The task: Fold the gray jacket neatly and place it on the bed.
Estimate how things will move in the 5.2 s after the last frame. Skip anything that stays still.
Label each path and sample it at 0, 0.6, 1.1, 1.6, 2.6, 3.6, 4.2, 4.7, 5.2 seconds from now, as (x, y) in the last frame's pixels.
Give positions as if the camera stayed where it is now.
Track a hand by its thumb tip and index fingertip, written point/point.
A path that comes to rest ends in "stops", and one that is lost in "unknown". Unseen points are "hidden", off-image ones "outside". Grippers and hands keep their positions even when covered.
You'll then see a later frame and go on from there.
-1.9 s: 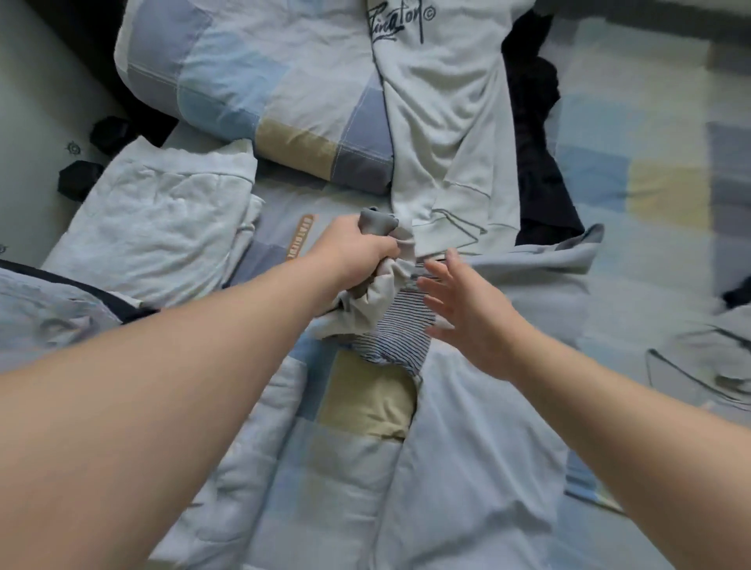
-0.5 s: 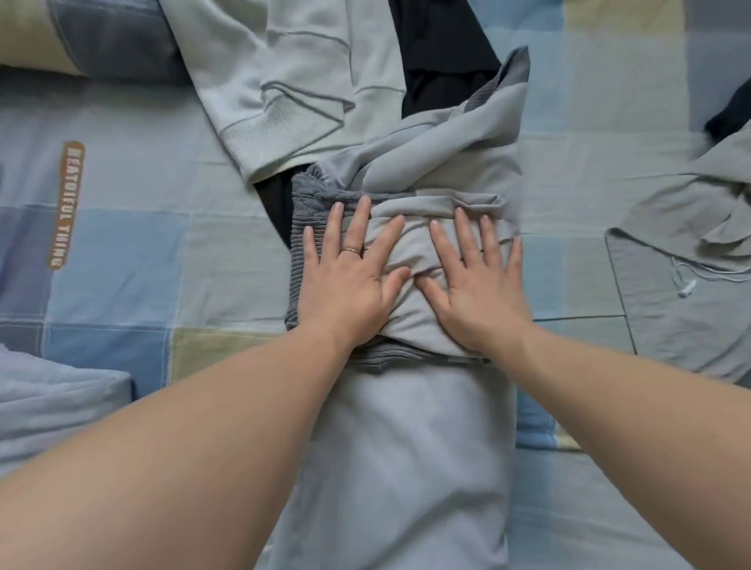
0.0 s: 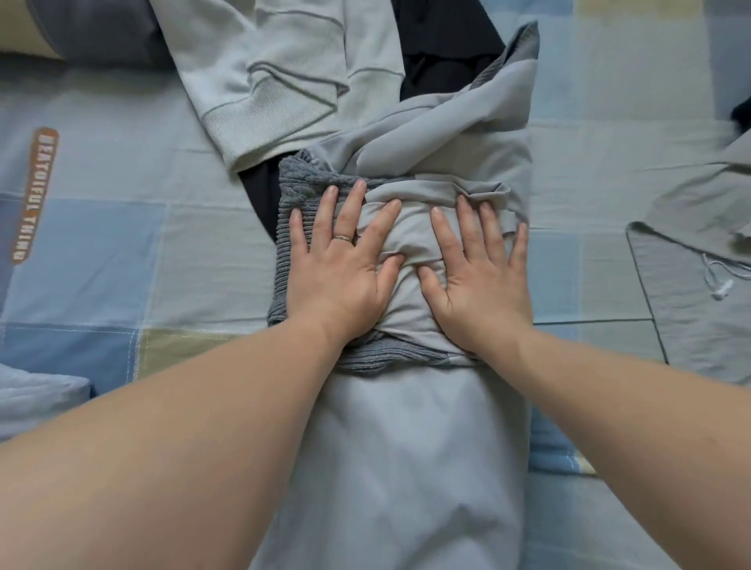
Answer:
gray jacket: (405, 370) (398, 415) (390, 463) (386, 520) hidden (404, 461) (405, 458) (483, 380) (419, 471)
left hand: (396, 256)/(388, 202) (384, 518)/(360, 436) outside/(331, 555) outside unknown
right hand: (422, 268)/(439, 212) (413, 521)/(440, 444) outside/(421, 559) outside unknown

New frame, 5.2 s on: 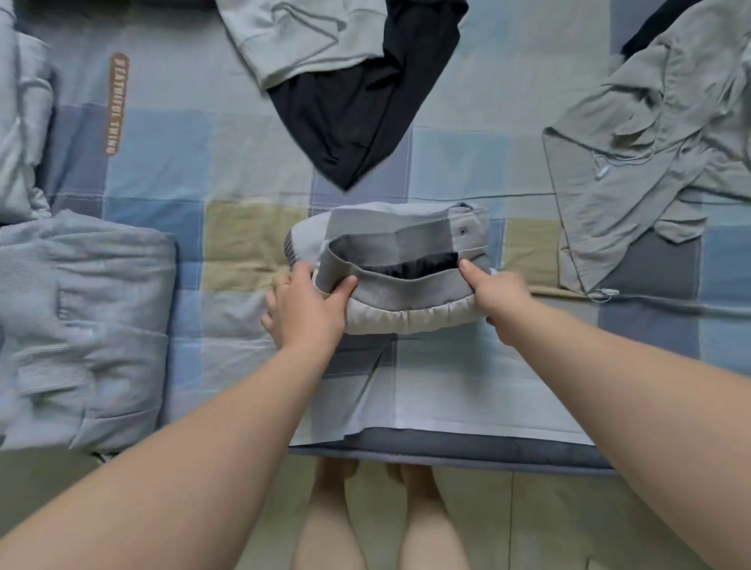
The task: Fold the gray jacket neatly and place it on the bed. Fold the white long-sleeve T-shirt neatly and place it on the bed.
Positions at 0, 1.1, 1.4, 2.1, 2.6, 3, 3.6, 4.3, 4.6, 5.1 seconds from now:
gray jacket: (397, 273) (386, 251) (385, 253) (243, 206) outside (69, 323) (23, 348) outside stops
left hand: (359, 277)/(329, 278) (372, 238)/(378, 208) (367, 241)/(299, 199) (159, 233)/(154, 258) outside outside (19, 383)/outside outside unknown
right hand: (458, 258)/(472, 277) (410, 236)/(425, 195) (414, 230)/(472, 200) (285, 145)/(302, 126) outside (9, 269)/(41, 239) (21, 335)/outside outside unknown

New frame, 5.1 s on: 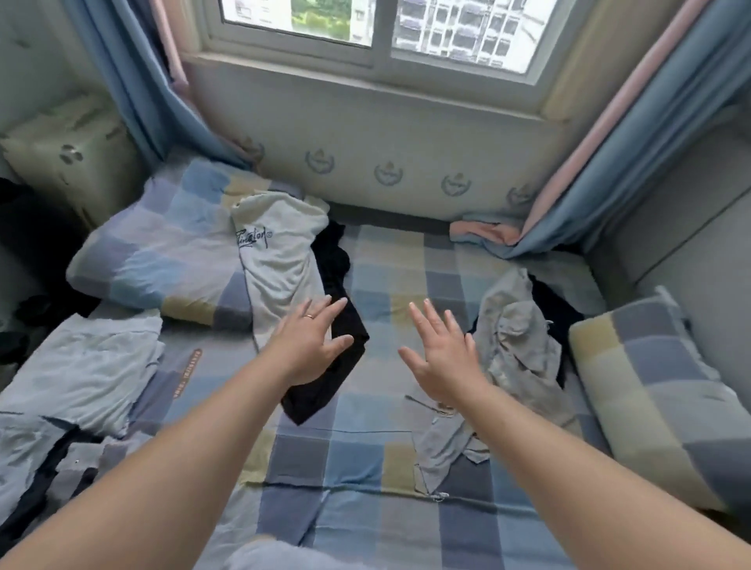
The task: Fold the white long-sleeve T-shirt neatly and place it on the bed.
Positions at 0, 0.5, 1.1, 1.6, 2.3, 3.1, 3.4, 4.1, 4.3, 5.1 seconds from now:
white long-sleeve T-shirt: (279, 259) (279, 259) (279, 259) (280, 263) (313, 227) (427, 286) (414, 211) (357, 200) (374, 217) (480, 336)
left hand: (349, 333)/(344, 294) (389, 345)/(389, 318) (289, 366)/(293, 342) (289, 313)/(292, 318) (300, 172)/(307, 182) outside outside unknown
right hand: (401, 342)/(412, 300) (420, 362)/(435, 333) (313, 354)/(317, 332) (305, 336)/(313, 321) (318, 209)/(315, 214) outside outside outside outside (732, 115)/(746, 101)

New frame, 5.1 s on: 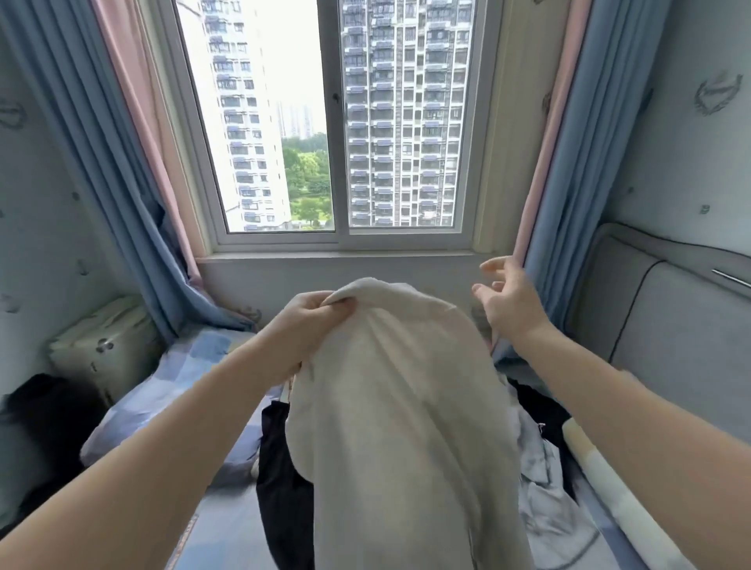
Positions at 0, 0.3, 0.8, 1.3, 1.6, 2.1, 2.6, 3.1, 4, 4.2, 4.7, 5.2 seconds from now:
white long-sleeve T-shirt: (411, 441) (376, 479) (417, 545) (401, 532) outside outside (451, 562) (400, 481) (443, 517) (437, 510) (473, 534) (409, 525)
left hand: (357, 300)/(368, 312) (409, 322)/(401, 346) (371, 429)/(378, 437) (425, 420)/(411, 392) (377, 513)/(373, 498) (409, 443)/(389, 414) (418, 414)/(404, 439) (419, 325)/(404, 344) (421, 359)/(436, 383) (403, 385)/(396, 386) (414, 412)/(418, 434) (410, 383)/(402, 399)
right hand: (473, 281)/(478, 272) (392, 410)/(387, 402) (471, 409)/(466, 417) (421, 494)/(430, 519) (455, 467)/(457, 487) (485, 452)/(468, 464) (496, 439)/(507, 417) (459, 489)/(463, 506) (494, 500)/(489, 496) (498, 444)/(503, 467) (499, 404)/(498, 386) (462, 504)/(462, 511)

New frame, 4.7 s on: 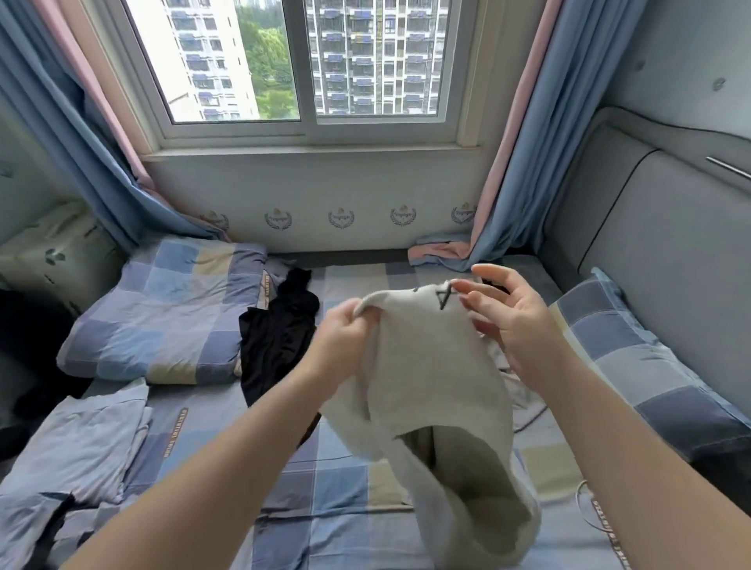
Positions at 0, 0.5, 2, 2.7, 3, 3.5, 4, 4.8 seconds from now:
white long-sleeve T-shirt: (434, 411) (374, 408) (425, 461) (389, 478) (400, 470) (394, 468) (358, 456) (193, 307)
left hand: (376, 303)/(380, 325) (370, 272)/(361, 289) (353, 355)/(341, 377) (332, 350)/(335, 365) (312, 380)/(304, 388) (299, 386)/(310, 389) (293, 379)/(271, 379) (98, 234)/(105, 241)
right hand: (467, 292)/(467, 273) (423, 387)/(423, 393) (491, 367)/(480, 374) (458, 430)/(445, 430) (467, 379)/(461, 391) (495, 385)/(490, 395) (440, 366)/(445, 363) (380, 205)/(375, 217)

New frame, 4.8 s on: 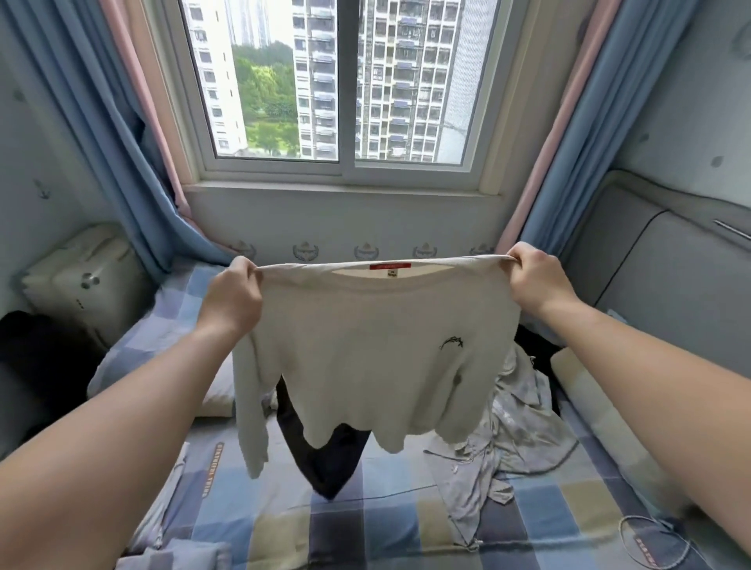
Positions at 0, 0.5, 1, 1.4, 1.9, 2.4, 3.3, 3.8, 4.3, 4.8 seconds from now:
white long-sleeve T-shirt: (370, 347) (477, 508) outside outside (371, 467) (375, 481) (382, 518) (399, 514) (389, 515) (380, 517)
left hand: (252, 273)/(254, 280) (254, 351)/(245, 384) (314, 515)/(286, 554) (302, 381)/(290, 401) (303, 387)/(302, 401) (360, 457)/(351, 437) outside outside outside outside
right hand: (514, 259)/(507, 269) (639, 324)/(648, 354) outside (608, 355)/(615, 375) (422, 380)/(422, 389) (406, 447)/(413, 422) outside outside outside outside

